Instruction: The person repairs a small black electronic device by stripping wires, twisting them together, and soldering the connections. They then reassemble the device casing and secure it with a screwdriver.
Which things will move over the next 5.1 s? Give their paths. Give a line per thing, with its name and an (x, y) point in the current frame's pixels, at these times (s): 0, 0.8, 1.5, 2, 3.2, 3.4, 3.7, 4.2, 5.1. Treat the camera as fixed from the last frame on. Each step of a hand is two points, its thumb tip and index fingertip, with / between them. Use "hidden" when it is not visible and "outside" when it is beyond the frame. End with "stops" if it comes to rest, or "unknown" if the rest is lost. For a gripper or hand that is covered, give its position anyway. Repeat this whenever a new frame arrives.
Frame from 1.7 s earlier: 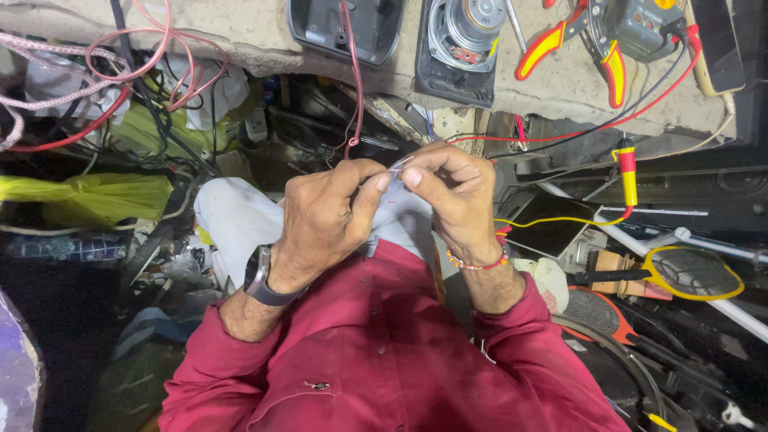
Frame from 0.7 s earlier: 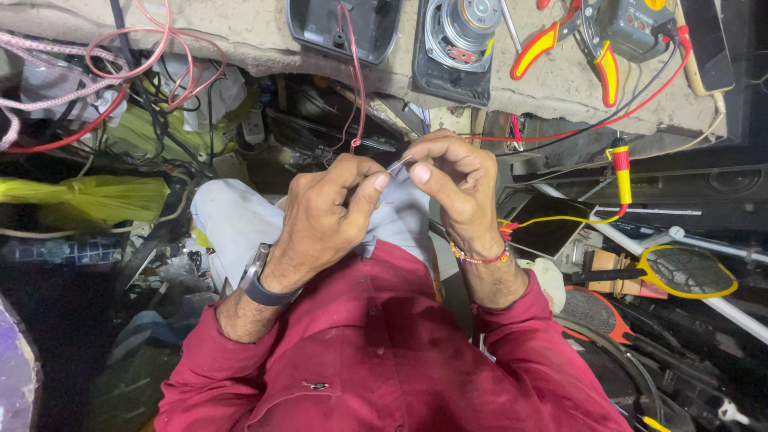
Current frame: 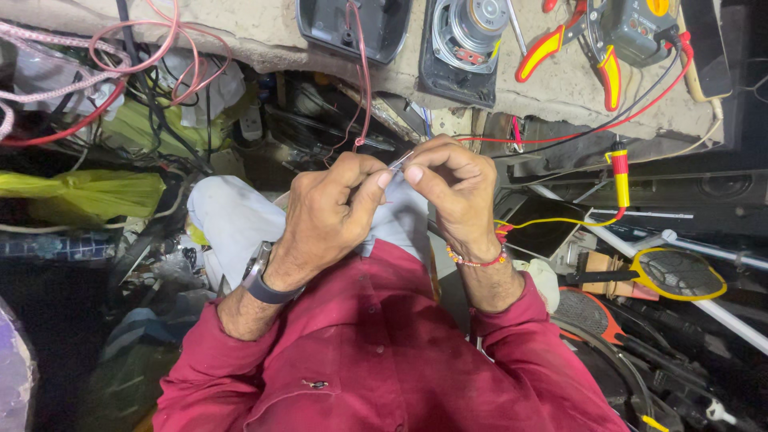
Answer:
thin pink speaker wire: (400, 162) (400, 160) (400, 164) (400, 161) (397, 155) (397, 155) (393, 160) (389, 167) (387, 174)
left hand: (384, 175)/(381, 173) (384, 177)/(380, 176) (387, 178)/(383, 174) (388, 175)/(384, 172) (381, 172)/(383, 165) (381, 172)/(383, 167) (374, 173)/(383, 169) (372, 176)/(392, 162) (386, 187)/(385, 174)
right hand: (410, 172)/(412, 170) (421, 163)/(430, 146) (412, 166)/(411, 157) (411, 169)/(411, 166) (413, 168)/(418, 142) (412, 170)/(416, 147) (420, 171)/(412, 154) (402, 167)/(408, 160) (389, 173)/(394, 168)

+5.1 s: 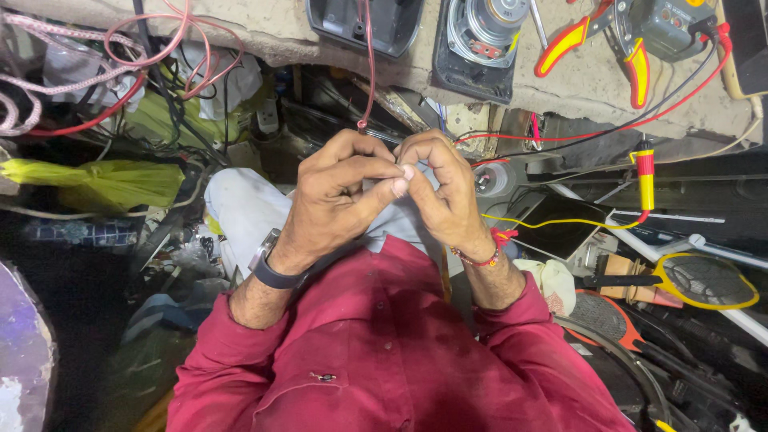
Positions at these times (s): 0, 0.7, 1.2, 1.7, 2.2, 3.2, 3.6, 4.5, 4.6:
thin pink speaker wire: (400, 170) (377, 171) (370, 171) (373, 162) (379, 158) (365, 161) (370, 154) (363, 165) (372, 155)
left hand: (398, 184)/(397, 171) (365, 178)/(359, 168) (366, 180)/(359, 167) (368, 191)/(343, 162) (364, 185)/(374, 160) (357, 157)/(353, 180) (366, 179)/(366, 146) (378, 184)/(348, 148) (376, 181)/(364, 146)
right hand: (402, 169)/(407, 164) (393, 169)/(399, 162) (376, 166)/(369, 166) (393, 152)/(386, 158) (386, 155)/(380, 166) (379, 153)/(376, 156) (381, 152)/(372, 156) (381, 154)/(373, 162) (384, 153)/(376, 161)

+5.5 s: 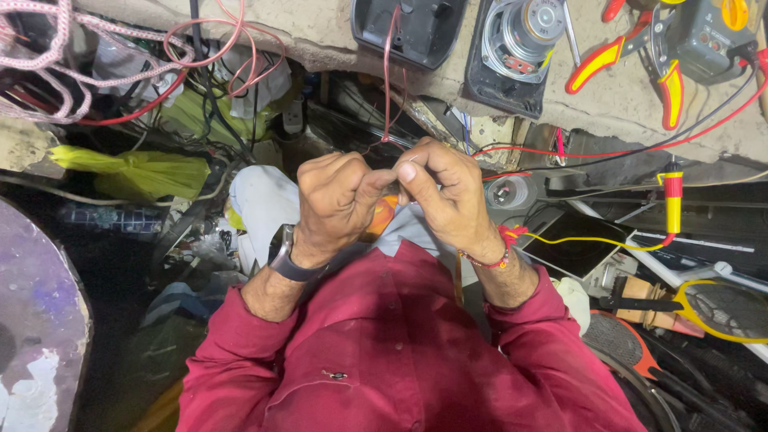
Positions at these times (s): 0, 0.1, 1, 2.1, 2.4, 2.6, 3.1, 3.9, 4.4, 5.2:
thin pink speaker wire: (395, 170) (387, 174) (403, 142) (400, 165) (396, 163) (392, 160) (402, 171) (431, 174) (419, 172) (412, 179)
red and yellow wire stripper pliers: (637, 50) (637, 50) (637, 50) (637, 50) (637, 50) (637, 50) (637, 50) (675, 171) (471, 304) (419, 226)
left hand: (397, 176)/(371, 183) (398, 188)/(369, 182) (397, 152)/(378, 165) (392, 169)/(384, 167) (383, 158)/(369, 170) (385, 159)/(368, 165) (397, 182)/(395, 170) (416, 188)/(418, 177) (398, 186)/(396, 178) (391, 194)/(388, 183)
right hand: (406, 167)/(401, 176) (406, 166)/(402, 175) (412, 145)/(403, 156) (413, 159)/(415, 164) (413, 159)/(413, 163) (414, 156)/(413, 160) (505, 128)/(532, 96) (723, 178)/(713, 175) (496, 363)/(437, 283) (415, 268)/(386, 204)

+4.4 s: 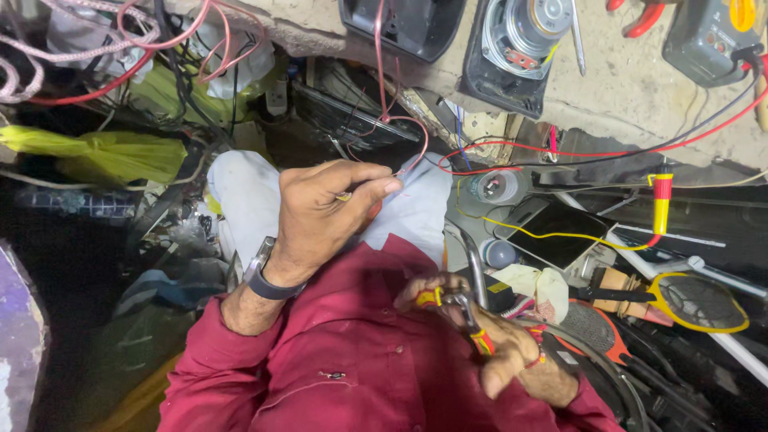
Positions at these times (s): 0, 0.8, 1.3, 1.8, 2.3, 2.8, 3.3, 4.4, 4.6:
thin pink speaker wire: (410, 168) (403, 177) (406, 182) (404, 187) (389, 175) (398, 164) (406, 155) (456, 170) (455, 169)
red and yellow wire stripper pliers: (461, 310) (409, 227) (413, 225) (409, 230) (400, 229) (444, 256) (456, 239) (462, 221) (462, 218)
left hand: (389, 184)/(386, 176) (381, 194)/(379, 183) (380, 200)/(379, 187) (372, 204)/(375, 191) (368, 201)/(370, 191) (256, 161)/(226, 123) (408, 183)/(403, 158) (452, 182)/(455, 171) (452, 181)/(455, 170)
right hand: (485, 372)/(427, 285) (405, 272)/(375, 202) (418, 273)/(375, 204) (407, 281)/(377, 210) (392, 268)/(404, 240) (454, 304)/(417, 262) (436, 273)/(434, 216) (433, 242)/(453, 206) (432, 238)/(448, 210)

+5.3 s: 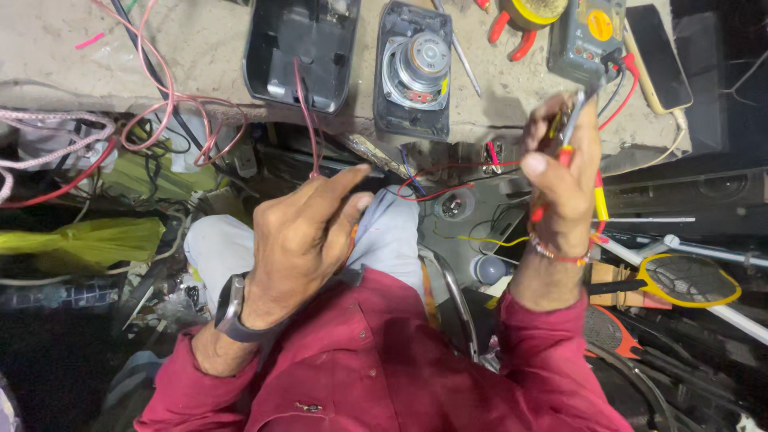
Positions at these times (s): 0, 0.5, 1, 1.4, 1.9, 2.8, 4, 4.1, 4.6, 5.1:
thin pink speaker wire: (317, 166) (373, 181) (378, 180) (386, 160) (389, 162) (392, 162) (384, 160) (384, 159) (386, 163) (396, 128)
red and yellow wire stripper pliers: (564, 134) (484, 51) outside stops
round yellow flux tin: (534, 10) (534, 10) outside outside (548, 65) (426, 172) (420, 167) (419, 167) (420, 169) (509, 30)
left hand: (365, 202)/(356, 168) (373, 210)/(364, 180) (357, 193)/(359, 178) (369, 167)/(369, 156) (380, 163)/(377, 150) (378, 169)/(378, 151) (375, 168)/(367, 156) (376, 167)/(367, 156) (375, 172)/(373, 162) (364, 158)/(381, 128)

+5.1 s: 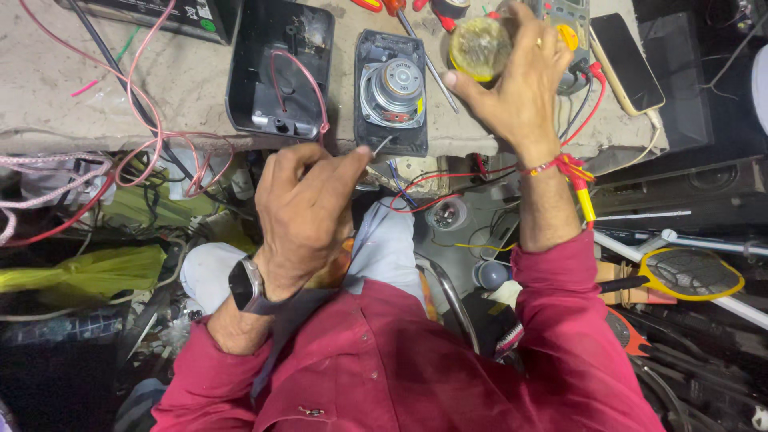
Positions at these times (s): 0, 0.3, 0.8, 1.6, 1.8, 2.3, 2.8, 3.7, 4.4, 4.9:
thin pink speaker wire: (376, 149) (343, 108) (345, 108) (346, 93) stops
yellow and red soldering iron: (583, 196) (583, 196) (583, 196) (627, 251) (590, 224) (489, 212) (465, 203) (461, 189) (486, 195) (489, 190)
left hand: (346, 179)/(359, 151) (340, 137)/(350, 108) (356, 133)/(358, 121) (381, 119)/(375, 118) stops
right hand: (450, 80)/(522, 3) (522, 112)/(573, 89) (632, 212)/(588, 196) (667, 265)/(630, 266) (622, 250)/(618, 239) (495, 232)/(523, 223) (478, 222)/(500, 217) (484, 222)/(509, 214) (519, 229)/(544, 221) (534, 232)/(561, 221)

